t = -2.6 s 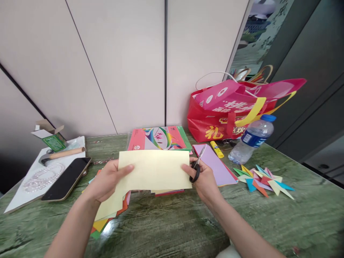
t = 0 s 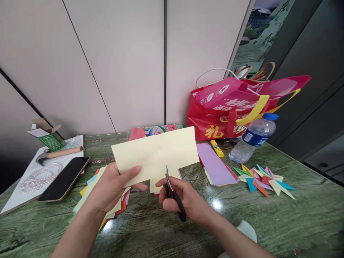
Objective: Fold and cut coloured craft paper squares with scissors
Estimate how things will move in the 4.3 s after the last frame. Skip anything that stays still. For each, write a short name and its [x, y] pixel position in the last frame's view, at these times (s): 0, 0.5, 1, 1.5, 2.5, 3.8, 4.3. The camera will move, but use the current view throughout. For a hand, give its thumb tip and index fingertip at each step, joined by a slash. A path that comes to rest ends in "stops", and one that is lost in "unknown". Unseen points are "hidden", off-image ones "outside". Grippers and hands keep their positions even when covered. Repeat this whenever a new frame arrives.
long pale yellow paper sheet: [155, 155] [155, 155] [155, 155] [155, 154] [154, 154] [161, 161] [161, 158]
left hand: [144, 168]/[147, 157] [144, 168]/[147, 157] [144, 168]/[147, 157] [144, 168]/[147, 156] [145, 168]/[146, 156] [151, 174]/[155, 163] [151, 174]/[154, 162]
right hand: [161, 206]/[157, 189] [161, 207]/[158, 189] [161, 206]/[158, 189] [161, 203]/[159, 191] [161, 199]/[162, 193] [162, 199]/[165, 190] [163, 196]/[167, 190]

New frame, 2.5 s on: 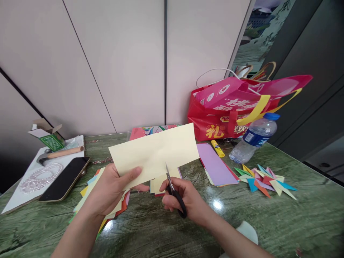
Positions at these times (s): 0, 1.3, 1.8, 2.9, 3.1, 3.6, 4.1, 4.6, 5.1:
black-handled scissors: [173, 191] [175, 190] [176, 188] [175, 189] [170, 199] [167, 209] [169, 216] stops
long pale yellow paper sheet: [155, 154] [161, 161] [161, 158] [160, 162] [147, 180] [140, 193] [131, 218] [128, 221] [127, 222]
left hand: [145, 168]/[147, 157] [151, 174]/[155, 164] [151, 174]/[155, 162] [134, 163]/[138, 150] [119, 164]/[120, 145] [135, 175]/[141, 157] [140, 192]/[146, 190] [136, 201]/[147, 190] [134, 201]/[148, 187]
right hand: [162, 199]/[163, 193] [162, 200]/[165, 190] [163, 196]/[167, 190] [163, 199]/[166, 194] [160, 221]/[166, 206] [161, 235]/[161, 220] [163, 243]/[155, 230] [166, 255]/[152, 233] [165, 248]/[154, 231]

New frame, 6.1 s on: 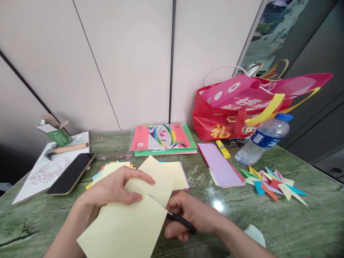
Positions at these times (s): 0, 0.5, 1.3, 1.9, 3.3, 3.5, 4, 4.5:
black-handled scissors: [173, 216] [176, 217] [177, 217] [178, 217] [195, 169] [196, 169] [171, 202] [176, 198]
long pale yellow paper sheet: [132, 215] [139, 216] [139, 217] [138, 213] [153, 155] [146, 152] [144, 155] [152, 160]
left hand: [139, 197]/[152, 184] [142, 204]/[157, 189] [143, 203]/[158, 187] [145, 192]/[155, 179] [156, 163]/[158, 156] [151, 157]/[155, 153] [150, 158]/[156, 154] [161, 165]/[171, 169]
right hand: [165, 243]/[162, 231] [169, 251]/[153, 216] [166, 241]/[164, 229] [166, 242]/[159, 223] [182, 171]/[186, 163] [187, 165]/[189, 161] [160, 221]/[158, 203] [165, 209]/[163, 197]

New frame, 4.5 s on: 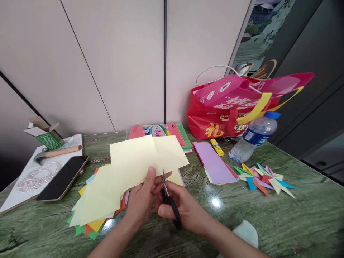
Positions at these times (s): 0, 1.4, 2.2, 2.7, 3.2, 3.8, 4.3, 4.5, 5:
black-handled scissors: [169, 199] [170, 197] [169, 196] [169, 194] [171, 194] [171, 194] [172, 192] [170, 192] [170, 190]
long pale yellow paper sheet: [146, 161] [147, 162] [147, 161] [147, 161] [151, 164] [152, 163] [151, 163] [150, 163] [140, 165]
left hand: [155, 166]/[166, 170] [155, 168]/[165, 169] [155, 170]/[165, 169] [155, 168]/[165, 167] [161, 171]/[167, 172] [163, 171]/[170, 175] [162, 170]/[169, 171] [162, 171]/[171, 172] [157, 169]/[170, 169]
right hand: [158, 212]/[157, 199] [158, 209]/[159, 200] [157, 206]/[160, 202] [156, 203]/[161, 202] [157, 205]/[160, 195] [158, 200]/[160, 198] stops

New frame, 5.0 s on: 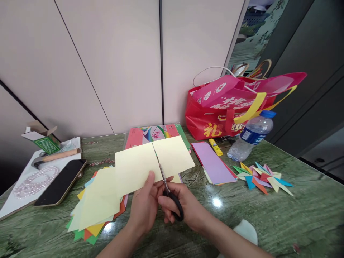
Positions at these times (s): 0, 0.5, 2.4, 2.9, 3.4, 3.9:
black-handled scissors: [169, 192] [165, 204] [167, 187] [170, 184] [179, 187] [177, 208]
long pale yellow paper sheet: [138, 168] [134, 162] hidden [103, 186] stops
pale yellow paper piece: [174, 156] [173, 173] [160, 177] [160, 178] [158, 171] [156, 184]
left hand: [155, 171]/[168, 171] [154, 168]/[157, 166] unknown
right hand: [158, 200]/[162, 204] [154, 212]/[159, 213] [167, 196]/[165, 185] [170, 189]/[165, 183] [175, 182]/[171, 180] [174, 199]/[169, 207]

